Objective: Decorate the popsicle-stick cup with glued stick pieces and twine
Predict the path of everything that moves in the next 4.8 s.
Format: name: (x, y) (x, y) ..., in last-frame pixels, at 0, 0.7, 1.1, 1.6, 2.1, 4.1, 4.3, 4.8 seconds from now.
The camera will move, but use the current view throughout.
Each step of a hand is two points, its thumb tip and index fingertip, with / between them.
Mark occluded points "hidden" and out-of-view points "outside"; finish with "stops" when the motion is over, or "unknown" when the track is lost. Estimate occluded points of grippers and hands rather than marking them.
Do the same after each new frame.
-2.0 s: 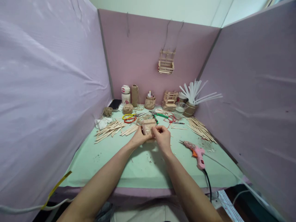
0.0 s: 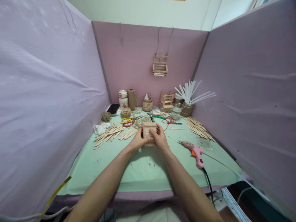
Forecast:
popsicle-stick cup: (149, 132) (147, 129) (146, 125) (141, 125) (142, 129) (146, 132) stops
tangled bundle of jute twine: (142, 120) (142, 120) (142, 120) (142, 120) (142, 120) (141, 124) (142, 125) (129, 98)
left hand: (154, 138)/(149, 128) (149, 135)/(147, 126) (144, 129)/(145, 124) (146, 132)/(142, 123) (148, 138)/(143, 124) unknown
right hand: (151, 129)/(154, 122) (151, 129)/(157, 120) (146, 134)/(154, 123) (143, 138)/(152, 125) (174, 124)/(174, 126) (153, 127)/(148, 123) (149, 121)/(149, 122) (137, 93)/(135, 92)

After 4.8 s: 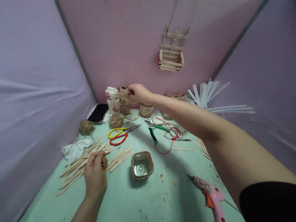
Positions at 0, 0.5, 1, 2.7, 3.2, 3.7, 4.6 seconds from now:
popsicle-stick cup: (142, 166) (142, 166) (142, 166) (142, 166) (139, 159) (136, 152) (133, 166)
tangled bundle of jute twine: (122, 100) (122, 119) stops
red string: (170, 134) (170, 134) (170, 134) hidden (169, 139) (169, 148) (162, 156)
left hand: (104, 151)/(104, 154) (105, 152)/(105, 155) (103, 156)/(104, 157) (131, 190)/(133, 157) unknown
right hand: (132, 97)/(130, 95) (168, 120)/(170, 121) (182, 135)/(178, 132) unknown

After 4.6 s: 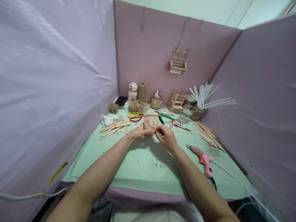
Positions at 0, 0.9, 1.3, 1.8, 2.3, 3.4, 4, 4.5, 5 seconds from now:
popsicle-stick cup: (151, 123) (151, 121) (152, 123) (151, 122) (153, 124) (142, 115) (148, 121) (157, 128) (159, 132)
red string: (168, 125) (171, 124) (173, 124) (172, 125) (171, 125) (167, 126) (174, 107) (166, 112) (166, 112)
left hand: (156, 131)/(158, 124) (150, 123)/(155, 119) (149, 125)/(155, 121) (148, 125)/(153, 120) (152, 129)/(155, 122) (143, 117)/(144, 115) (151, 125)/(151, 120) (158, 141)/(156, 122) (116, 112)/(115, 109)
right hand: (156, 131)/(156, 132) (160, 129)/(160, 130) (163, 129)/(162, 129) (165, 127)/(164, 130) (164, 129)/(162, 130) (169, 125)/(171, 125) (171, 107)/(176, 103) (157, 129)/(162, 113) (162, 129)/(171, 115)

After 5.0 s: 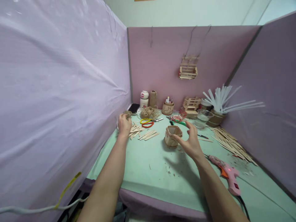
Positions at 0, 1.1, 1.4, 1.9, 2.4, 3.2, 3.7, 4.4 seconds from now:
length of jute twine: hidden hidden (125, 103) (129, 84) (156, 150) (156, 154) (152, 143) (149, 159)
left hand: (129, 118)/(129, 115) (134, 127)/(131, 128) (134, 128)/(131, 129) (132, 125)/(130, 124) (141, 117)/(143, 117) (140, 127)/(140, 134) (113, 111)/(115, 111) (160, 129)/(161, 133)

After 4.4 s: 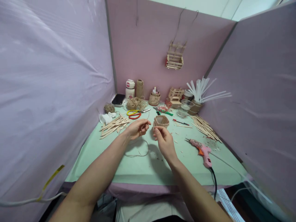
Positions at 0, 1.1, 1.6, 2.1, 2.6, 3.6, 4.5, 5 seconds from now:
popsicle-stick cup: (161, 125) (161, 125) (160, 121) (159, 123) (156, 121) (157, 122) (145, 113) (151, 117)
length of jute twine: (139, 151) (141, 150) (142, 150) stops
left hand: (149, 120)/(150, 123) (160, 137)/(160, 121) (162, 127)/(158, 122) (160, 126)/(162, 122) (162, 126)/(159, 120) (161, 125)/(158, 120) (150, 115)/(148, 111) (155, 120)/(152, 113)
right hand: (156, 129)/(154, 129) (160, 135)/(158, 134) (163, 127)/(161, 128) (162, 126)/(161, 127) (163, 127)/(162, 130) (163, 129)/(161, 131) (163, 129)/(162, 130) (166, 128)/(165, 129)

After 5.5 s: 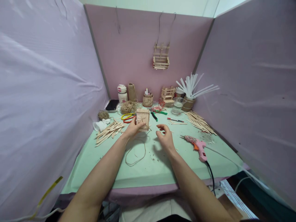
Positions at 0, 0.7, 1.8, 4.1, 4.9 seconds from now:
popsicle-stick cup: (142, 120) (147, 124) (145, 121) (152, 126) (152, 126)
pink hot glue gun: (198, 145) (198, 145) hidden hidden (172, 138)
left hand: (146, 122)/(143, 116) (151, 126)/(148, 122) (149, 126)/(149, 120) (157, 134)/(157, 128) (157, 134)/(157, 127)
right hand: (158, 131)/(157, 127) (177, 134)/(177, 133) unknown

